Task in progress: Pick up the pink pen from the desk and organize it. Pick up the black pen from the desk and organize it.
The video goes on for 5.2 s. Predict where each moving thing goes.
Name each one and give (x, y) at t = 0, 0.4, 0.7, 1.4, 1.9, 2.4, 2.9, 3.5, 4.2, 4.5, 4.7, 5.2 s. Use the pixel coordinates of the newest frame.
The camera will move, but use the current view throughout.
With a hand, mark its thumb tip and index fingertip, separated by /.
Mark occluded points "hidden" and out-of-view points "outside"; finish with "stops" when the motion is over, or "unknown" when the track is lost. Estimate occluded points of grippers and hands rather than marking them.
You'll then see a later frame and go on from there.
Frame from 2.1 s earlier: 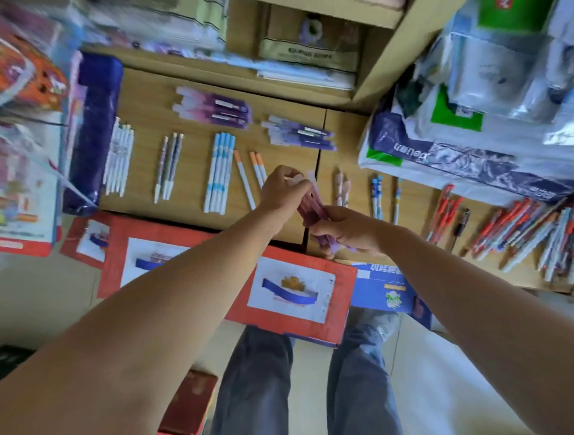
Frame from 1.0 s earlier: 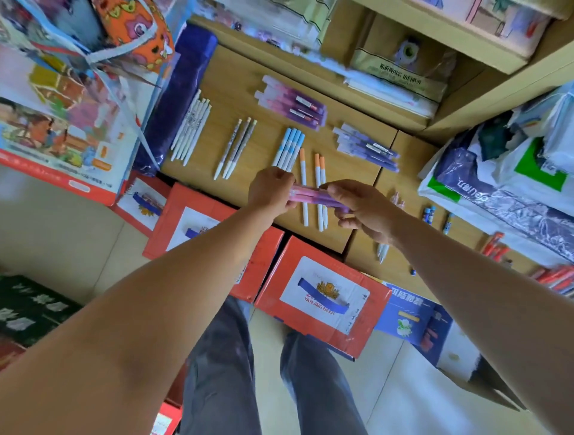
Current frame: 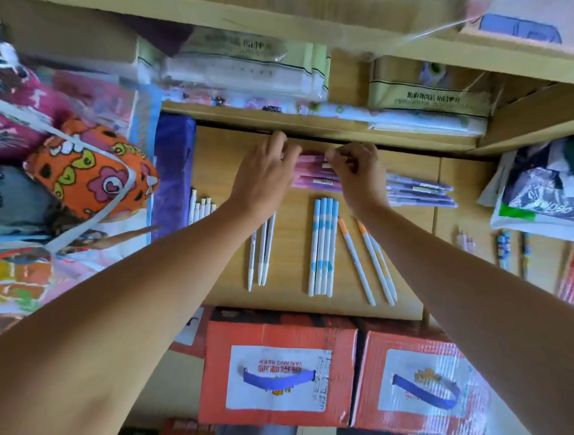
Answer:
bunch of pink-purple pens: (312, 167) (311, 172) (313, 172) (319, 177) (310, 173) stops
blue patterned pen: (526, 255) (526, 255) (526, 255) (526, 255) (526, 255) (533, 276) outside stops
left hand: (289, 175)/(287, 153) (295, 185)/(293, 152) (299, 195)/(296, 146) (312, 193)/(304, 149) (442, 259)/(436, 247) (511, 299)/(515, 263) (528, 312)/(544, 283) (559, 309)/(558, 288) outside outside outside outside
right hand: (330, 154)/(332, 159) (322, 171)/(325, 155) (316, 188)/(322, 157) (328, 188)/(337, 159) (474, 249)/(463, 238) (522, 313)/(523, 274) (571, 322)/(561, 297) outside outside outside outside outside

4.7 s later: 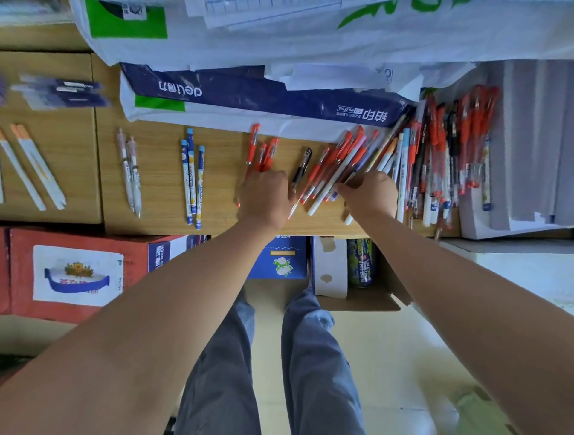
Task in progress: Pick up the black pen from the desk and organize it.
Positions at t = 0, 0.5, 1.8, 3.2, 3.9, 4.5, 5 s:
purple pen with frosted cap: (357, 165) (351, 175) (299, 197) (200, 205) (62, 145) (59, 87) (59, 87)
white pen with gray pattern: hidden hidden (311, 201) (249, 173) (55, 147) (58, 83) (60, 86)
white pen with light blue cap: (403, 175) (403, 175) (371, 160) (390, 181) stops
left hand: (292, 184)/(283, 189) (357, 166)/(345, 187) (299, 189)/(300, 196) (196, 194)/(199, 201) (26, 165)/(27, 158) (23, 121)/(12, 79) (28, 125)/(16, 82)
right hand: (340, 180)/(345, 191) (352, 214)/(357, 214) (353, 185)/(377, 176) (247, 179)/(248, 187) (79, 159)/(71, 158) (69, 92)/(74, 85) (67, 92)/(74, 87)

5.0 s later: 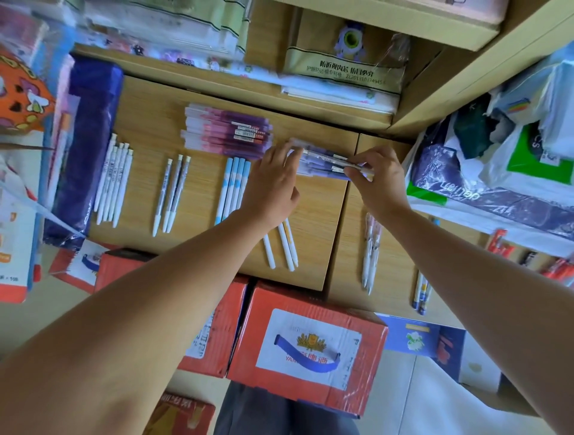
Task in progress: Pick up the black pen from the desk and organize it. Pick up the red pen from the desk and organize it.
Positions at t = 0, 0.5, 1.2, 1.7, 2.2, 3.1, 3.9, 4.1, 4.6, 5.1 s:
white pen with gray pattern: (341, 161) (282, 222) (189, 196) (182, 191) stops
black gel pen: (527, 259) (527, 259) (527, 259) (527, 259) (527, 259) (527, 259) (520, 283) (552, 297) (573, 312) (559, 308)
left hand: (291, 187)/(298, 148) (258, 208)/(260, 204) (155, 207)/(156, 184) (159, 194)/(166, 175) (356, 269)/(369, 257) (481, 300)/(495, 274) (495, 304)/(513, 282) (549, 295)/(533, 294) outside outside/(566, 292)
right hand: (348, 169)/(349, 163) (300, 229)/(296, 227) (185, 207)/(192, 212) (198, 208)/(198, 199) (407, 280)/(397, 274) (514, 311)/(507, 290) (530, 307)/(538, 287) (554, 309)/(568, 296) outside outside

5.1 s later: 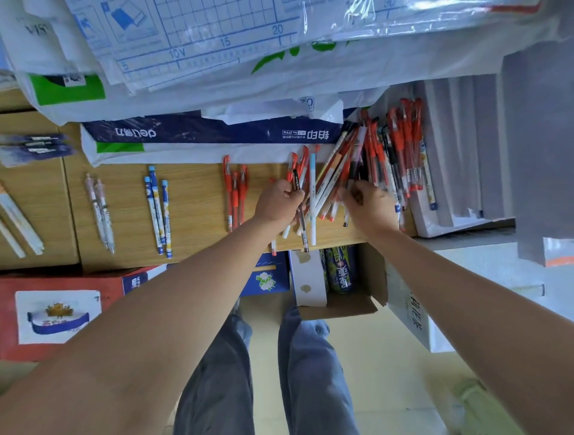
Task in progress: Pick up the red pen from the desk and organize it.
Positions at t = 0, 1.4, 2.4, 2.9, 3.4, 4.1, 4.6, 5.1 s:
black gel pen: (300, 211) (307, 220) (275, 219) (167, 243) (178, 212) (183, 204) (188, 211) (187, 210)
blue patterned pen: (167, 218) (167, 218) (167, 218) (167, 218) (167, 218) (167, 218) (155, 215) (169, 211)
left hand: (301, 189)/(299, 194) (310, 203)/(308, 208) (273, 208)/(270, 213) (162, 230)/(159, 238) (120, 238)/(124, 226) (153, 238)/(155, 214) (155, 237)/(151, 219) (217, 221)/(222, 196)
right hand: (343, 187)/(351, 203) (359, 211)/(371, 211) (287, 229)/(281, 218) (164, 262)/(177, 258) (174, 226)/(181, 231) (185, 222)/(198, 204) (186, 225)/(198, 203) (268, 221)/(284, 205)

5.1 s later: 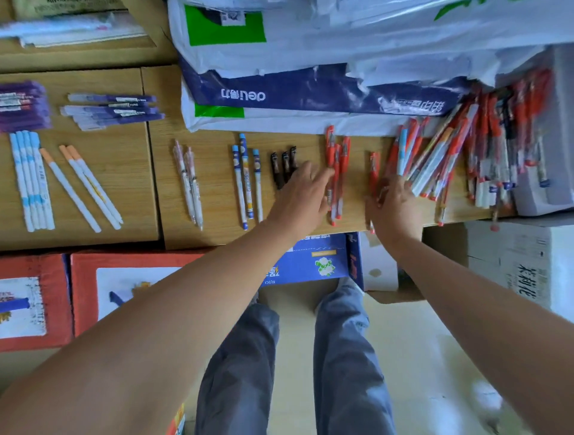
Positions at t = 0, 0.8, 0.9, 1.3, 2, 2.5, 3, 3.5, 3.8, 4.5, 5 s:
white pen with light blue cap: (401, 160) (425, 163) (427, 176) (385, 190) (385, 195) (382, 186) (306, 205) (155, 235) (118, 253) (58, 218) (15, 183)
pair of white pens with orange caps: (431, 162) (431, 162) (431, 162) (431, 162) (425, 171) (413, 175) (332, 203) (212, 234) (190, 237) (145, 189) (139, 173)
left hand: (323, 195)/(329, 168) (372, 193)/(376, 164) (377, 185)/(376, 164) (395, 155)/(391, 172) (395, 164)/(388, 180) (385, 152)/(389, 164) (301, 162)/(307, 184) (143, 196)/(158, 210) (120, 203)/(129, 223) (32, 203)/(58, 193) (1, 167)/(5, 159)
right hand: (372, 197)/(388, 181) (421, 176)/(426, 184) (423, 178)/(428, 187) (434, 173)/(434, 187) (416, 180)/(430, 193) (416, 189)/(415, 208) (322, 201)/(319, 222) (185, 241)/(193, 255) (158, 245)/(164, 257) (104, 189)/(123, 194) (109, 173)/(121, 170)

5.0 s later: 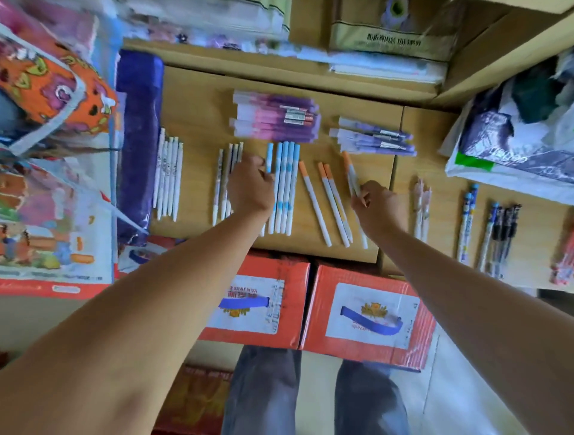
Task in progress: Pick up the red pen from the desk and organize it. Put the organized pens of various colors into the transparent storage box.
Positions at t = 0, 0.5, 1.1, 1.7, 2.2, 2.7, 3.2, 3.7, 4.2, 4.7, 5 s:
white pen with light blue cap: (266, 187) (273, 172) (280, 176) (274, 196) (274, 196) (274, 196) hidden hidden hidden hidden hidden
pair of white pens with orange caps: (356, 196) (343, 181) (355, 192) (361, 209) (355, 212) stops
three white pens with orange caps: (329, 204) (321, 194) (339, 205) (343, 199) (337, 209) stops
left hand: (265, 171)/(262, 162) (301, 193)/(270, 165) (304, 201)/(278, 168) (367, 207)/(375, 196) (518, 271)/(525, 245) (550, 267)/(551, 242) (559, 267)/outside outside outside outside outside
right hand: (354, 195)/(358, 193) (312, 207)/(348, 180) (328, 208)/(363, 196) (409, 224)/(402, 222) (544, 275)/(545, 243) outside outside outside outside outside outside

